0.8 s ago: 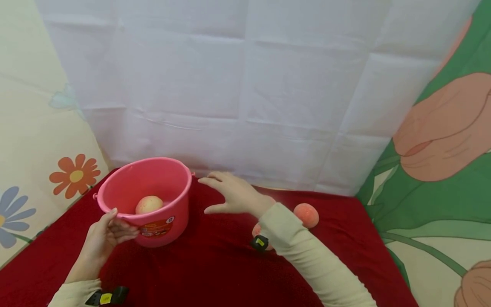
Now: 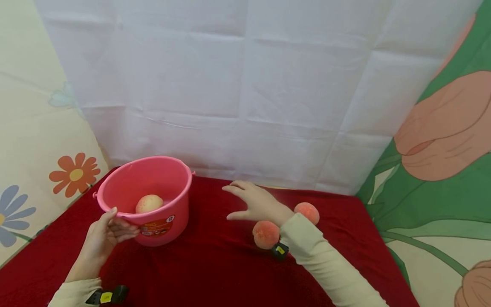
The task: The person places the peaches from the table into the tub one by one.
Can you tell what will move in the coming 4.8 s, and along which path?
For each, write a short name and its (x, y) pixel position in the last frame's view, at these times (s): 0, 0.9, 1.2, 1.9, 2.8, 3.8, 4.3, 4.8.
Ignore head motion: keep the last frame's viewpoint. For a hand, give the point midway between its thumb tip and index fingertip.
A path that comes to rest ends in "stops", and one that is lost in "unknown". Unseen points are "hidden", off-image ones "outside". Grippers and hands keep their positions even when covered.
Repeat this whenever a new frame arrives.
pink-orange peach: (265, 235) (265, 235) (265, 235) (265, 235) (263, 233) (264, 225) (263, 220) (263, 214)
right hand: (226, 205) (243, 225) (248, 231) (251, 240) (253, 238) (254, 228) (254, 224) (252, 217)

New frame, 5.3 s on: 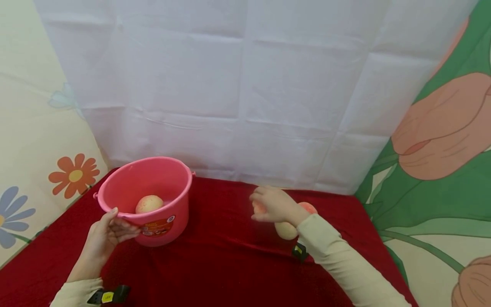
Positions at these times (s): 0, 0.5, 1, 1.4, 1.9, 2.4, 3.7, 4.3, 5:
pink-orange peach: (264, 207) (265, 204) (265, 199) (265, 194) (265, 191) (261, 188) (235, 185) (225, 184) (211, 181)
right hand: (253, 211) (255, 206) (254, 202) (253, 197) (254, 193) (249, 191) (222, 189) (212, 187) (198, 184)

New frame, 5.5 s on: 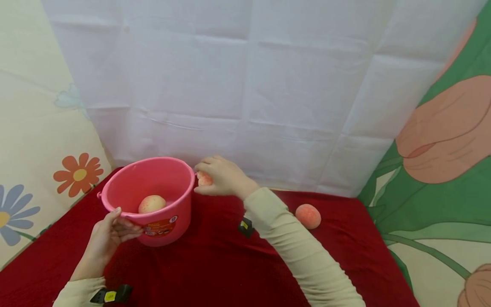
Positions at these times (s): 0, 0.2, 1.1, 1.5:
pink-orange peach: (207, 179) (203, 177) (187, 175) hidden
right hand: (195, 182) (191, 179) (173, 177) unknown

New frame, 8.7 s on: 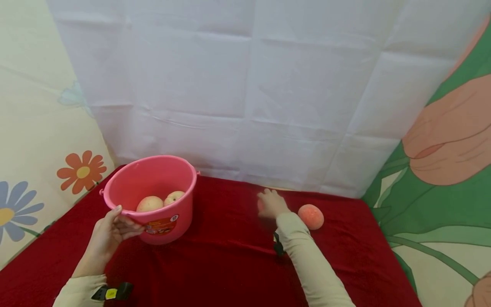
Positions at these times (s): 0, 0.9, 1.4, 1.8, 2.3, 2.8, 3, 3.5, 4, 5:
pink-orange peach: (268, 206) (264, 204) (267, 200) (270, 196) (269, 192) (271, 190) (271, 188) (274, 180) (274, 178) (274, 168)
right hand: (261, 207) (257, 206) (259, 199) (261, 196) (261, 192) (263, 189) (263, 188) (265, 181) (265, 179) (266, 168)

